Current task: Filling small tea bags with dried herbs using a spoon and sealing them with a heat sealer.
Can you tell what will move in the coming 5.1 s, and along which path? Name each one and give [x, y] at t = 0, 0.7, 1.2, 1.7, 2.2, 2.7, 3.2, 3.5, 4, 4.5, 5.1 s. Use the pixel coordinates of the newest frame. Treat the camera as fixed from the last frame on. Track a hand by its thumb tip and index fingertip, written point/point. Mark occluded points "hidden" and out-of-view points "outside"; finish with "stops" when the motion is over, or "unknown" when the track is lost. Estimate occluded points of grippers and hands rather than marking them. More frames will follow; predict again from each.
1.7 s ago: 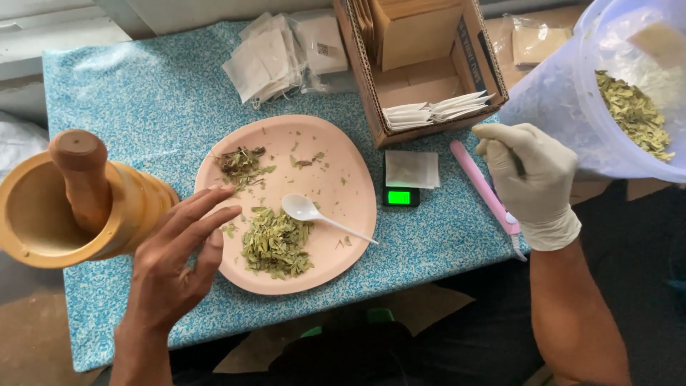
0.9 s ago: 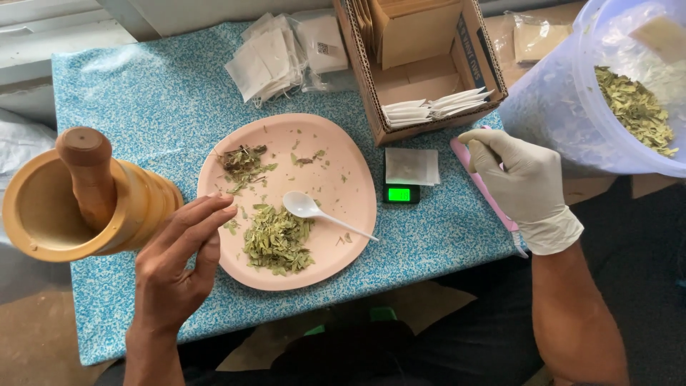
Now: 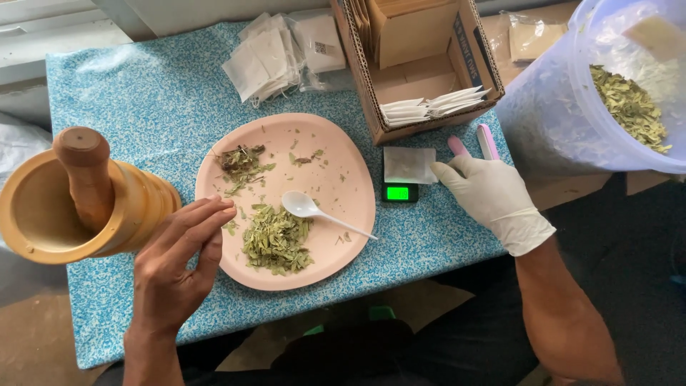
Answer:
white tea bag: [409, 165] [409, 165] [409, 165] [303, 212] [291, 240] [282, 231] [275, 235] [274, 228] [249, 232] [195, 221] [202, 220]
white plastic spoon: [322, 214] [322, 214] [322, 214] [322, 214] [322, 214] [322, 214] [322, 214] [322, 214] [322, 214] [321, 206] [332, 171]
left hand: [219, 230]/[234, 214] [221, 232]/[236, 216] [220, 233]/[234, 214] [304, 272]/[240, 205] [278, 256]/[271, 222] [265, 249]/[260, 225] [300, 267]/[259, 209] [287, 244]/[248, 205] [252, 240]/[230, 198] [213, 228]/[199, 184] [217, 228]/[199, 187]
right hand: [435, 167]/[448, 175] [430, 168]/[442, 177] [436, 166]/[444, 186] [337, 224]/[341, 222] [321, 234]/[329, 239] [326, 233]/[321, 201] [303, 242]/[281, 231] [299, 254]/[283, 241] [318, 232]/[309, 218] [334, 214]/[341, 205] [348, 171]/[341, 168]

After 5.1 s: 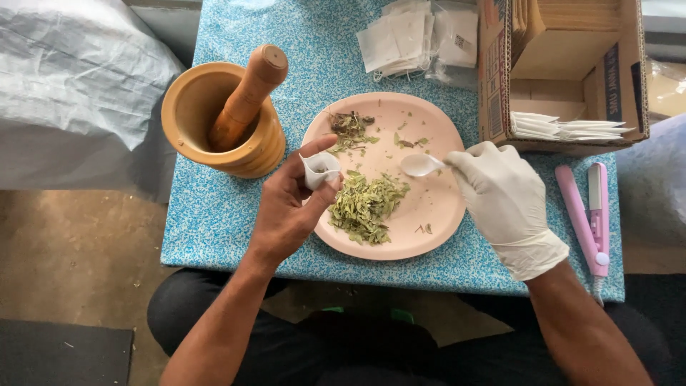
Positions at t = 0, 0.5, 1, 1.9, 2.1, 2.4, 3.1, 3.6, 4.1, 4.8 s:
white tea bag: [320, 170] [330, 179] [352, 193] [362, 206] [362, 204] [358, 202] [360, 202] [334, 189] [327, 184] [347, 193]
white plastic spoon: [439, 164] [411, 191] [443, 171] [412, 180] [397, 187] [381, 193] [392, 188] [423, 159] [399, 181] [441, 160]
left hand: [335, 181]/[331, 139] [341, 190]/[338, 144] [368, 210]/[369, 159] [379, 227]/[387, 195] [380, 229]/[385, 182] [378, 228]/[379, 171] [373, 221]/[372, 161] [362, 203]/[346, 140] [348, 191]/[333, 124] [369, 211]/[358, 154]
right hand: [456, 168]/[450, 164] [426, 188]/[416, 188] [462, 176]/[450, 162] [438, 178]/[425, 166] [425, 161]/[435, 181] [449, 155]/[439, 191] [430, 151]/[443, 187] [438, 159]/[433, 143] [410, 172]/[408, 175] [459, 161]/[449, 151]

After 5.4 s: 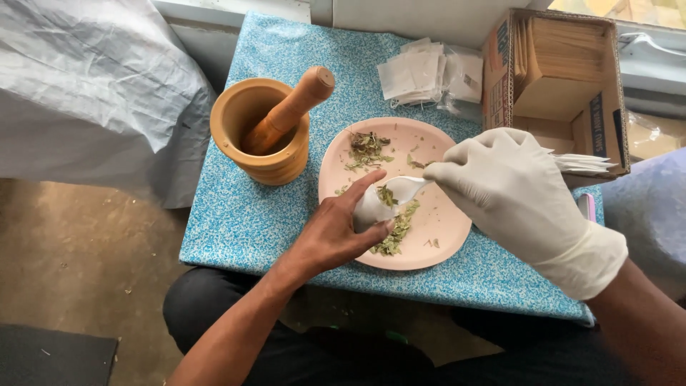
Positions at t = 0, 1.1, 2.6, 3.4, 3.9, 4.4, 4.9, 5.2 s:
white tea bag: [374, 208] [370, 195] [408, 195] [416, 208] [414, 271] [522, 206] [514, 208] [514, 208]
white plastic spoon: [420, 183] [438, 204] hidden [446, 215] stops
left hand: [391, 228]/[387, 170] [381, 222]/[386, 163] [386, 209]/[400, 189] [391, 219]/[402, 186] [402, 262]/[436, 218] [381, 214]/[391, 170] [380, 213]/[391, 172] [368, 200]/[378, 169]
right hand: [437, 175]/[434, 176] [453, 210]/[451, 194] [412, 203]/[412, 195] [440, 198]/[446, 166] [434, 271]/[426, 252] [543, 206]/[541, 190] [572, 199]/[596, 179] [596, 227]/[585, 232]

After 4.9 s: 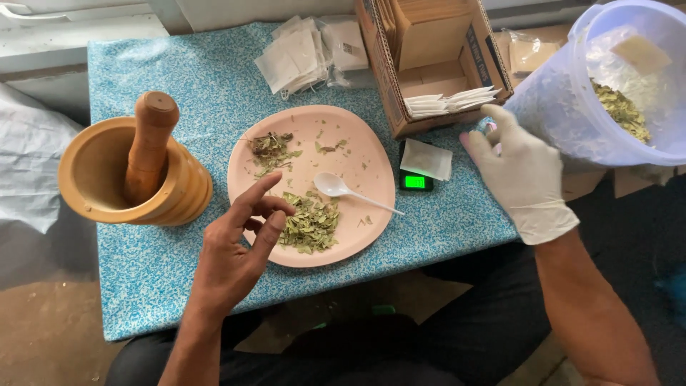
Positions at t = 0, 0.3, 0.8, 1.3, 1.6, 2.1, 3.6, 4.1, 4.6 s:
white tea bag: [426, 160] [426, 160] [426, 160] [426, 160] [426, 160] [426, 160] [430, 159] [431, 154] [374, 214]
left hand: [281, 218]/[278, 173] [264, 209]/[263, 174] [260, 197]/[268, 182] [261, 196]/[269, 182] [259, 196]/[267, 183] [265, 197]/[273, 185] [268, 202]/[277, 189] [273, 205]/[282, 191] [331, 250]/[326, 187]
right hand: [468, 135]/[484, 109] [488, 157]/[481, 165] [572, 92]/[548, 103] [517, 119]/[504, 121] [475, 162]/[482, 193] [448, 163]/[464, 194] [447, 160]/[461, 190] [451, 154]/[465, 175] [401, 204]/[390, 203]

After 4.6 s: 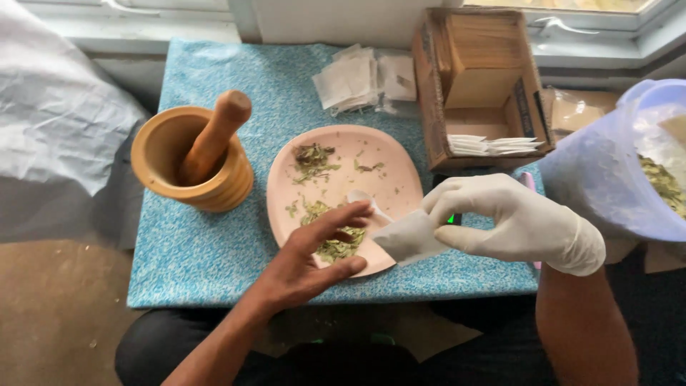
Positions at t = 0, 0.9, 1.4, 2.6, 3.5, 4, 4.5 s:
white tea bag: [411, 237] [372, 211] [351, 206] [369, 231] [377, 261] [367, 228] [315, 200]
pink heat sealer: [526, 182] [526, 182] [526, 182] [526, 182] [526, 182] [526, 182] [533, 212]
left hand: [364, 263]/[368, 203] [356, 238]/[357, 213] [338, 219]/[346, 213] [351, 233]/[362, 225] [367, 265]/[372, 250] [363, 241]/[364, 228] [313, 217]/[311, 200]
right hand: [438, 233]/[428, 230] [372, 230]/[368, 219] [370, 218]/[370, 196] [384, 229]/[381, 222] [382, 232]/[367, 225] [384, 224]/[380, 221] [512, 217]/[539, 212]

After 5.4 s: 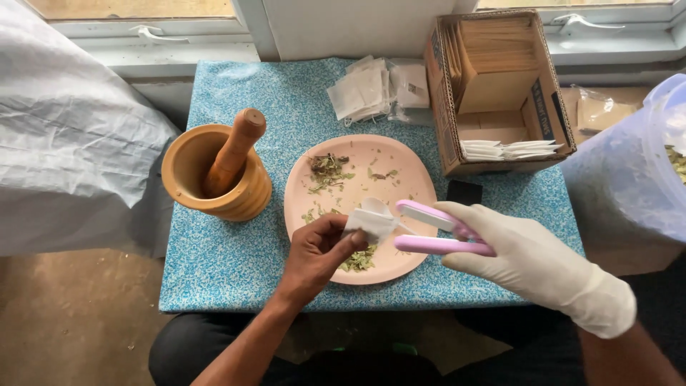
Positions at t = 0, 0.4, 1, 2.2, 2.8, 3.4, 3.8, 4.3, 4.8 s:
white tea bag: [370, 225] [373, 224] [380, 221] [378, 224] [376, 225] [377, 226] [374, 223] [373, 226] [386, 215]
pink heat sealer: [448, 231] [403, 224] [398, 223] [398, 223] [393, 230] [392, 231] [390, 228] [391, 225] [401, 216]
left hand: [362, 240]/[364, 228] [364, 241]/[366, 225] [370, 243]/[371, 223] [372, 245]/[373, 224] [369, 238]/[370, 213] [366, 235]/[367, 214] [366, 235]/[366, 210] [367, 241]/[364, 202] [331, 222]/[316, 225]
right hand: [444, 260]/[426, 209] [406, 250]/[400, 211] [400, 249]/[393, 214] [397, 246]/[384, 213] [397, 249]/[387, 217] [397, 253]/[380, 206] [394, 249]/[384, 218] [395, 244]/[379, 210] [407, 236]/[395, 206]

